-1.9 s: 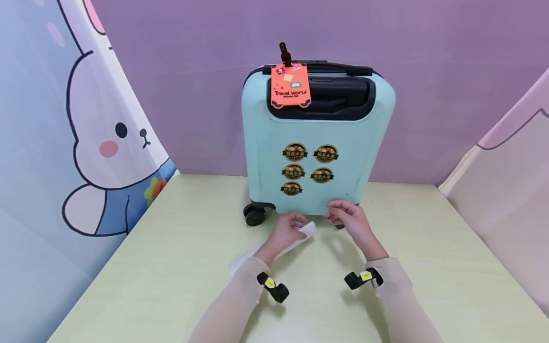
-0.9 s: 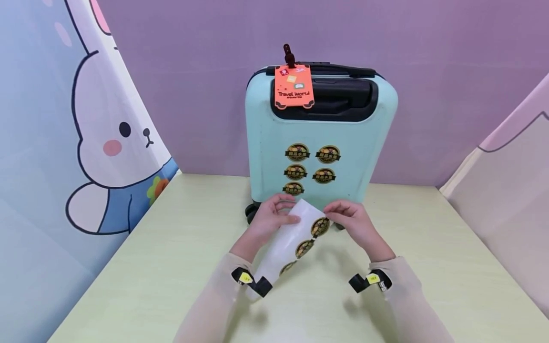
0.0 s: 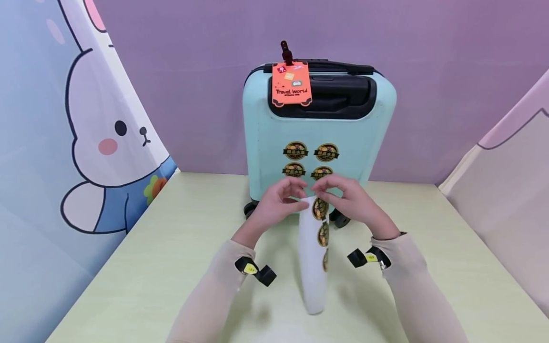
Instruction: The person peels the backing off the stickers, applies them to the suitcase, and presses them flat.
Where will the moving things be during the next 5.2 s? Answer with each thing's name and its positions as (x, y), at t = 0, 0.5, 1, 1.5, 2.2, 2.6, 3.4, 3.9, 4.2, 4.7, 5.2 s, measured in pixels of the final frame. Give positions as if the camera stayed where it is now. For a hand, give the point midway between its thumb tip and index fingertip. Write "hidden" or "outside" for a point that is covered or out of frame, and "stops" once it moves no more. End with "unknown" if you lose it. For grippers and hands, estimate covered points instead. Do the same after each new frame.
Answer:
white sticker backing strip: (314, 252) (331, 244) (335, 241) (331, 243) (338, 244) (338, 248) (340, 258) stops
left hand: (306, 195) (305, 195) (298, 195) (297, 197) (291, 212) (290, 226) (286, 233) (289, 223) (293, 219) (304, 217) (306, 216)
right hand: (314, 193) (310, 193) (310, 206) (312, 206) (324, 202) (327, 202) (328, 204) (328, 204) (325, 205) (318, 207) (318, 207)

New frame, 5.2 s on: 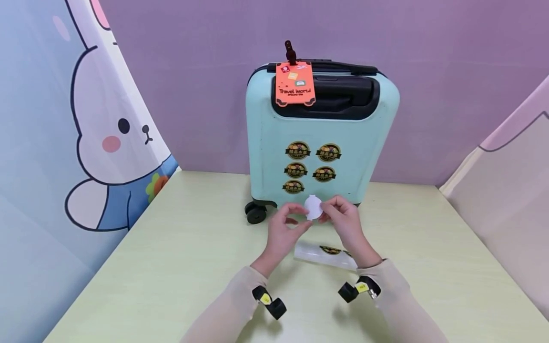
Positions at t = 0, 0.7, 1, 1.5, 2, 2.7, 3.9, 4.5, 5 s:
round black and gold sticker: (313, 207) (314, 207) (310, 209) (310, 210) (311, 212) (313, 207) (320, 194) stops
left hand: (308, 216) (303, 211) (294, 207) (292, 206) (292, 207) (296, 204) (307, 200) stops
right hand: (320, 207) (319, 209) (322, 206) (325, 206) (321, 215) (323, 212) (329, 196) stops

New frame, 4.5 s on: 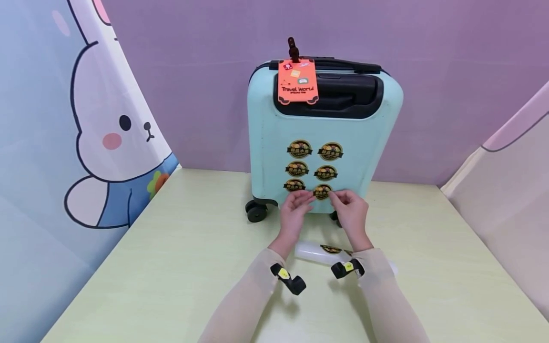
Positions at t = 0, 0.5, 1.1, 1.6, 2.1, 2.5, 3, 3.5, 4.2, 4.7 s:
left hand: (308, 199) (309, 199) (308, 200) (307, 199) (308, 199) (306, 201) (304, 204) (299, 205) stops
right hand: (329, 194) (329, 195) (335, 191) (328, 188) (330, 189) (331, 189) (325, 187) (325, 191) (313, 196) (320, 193)

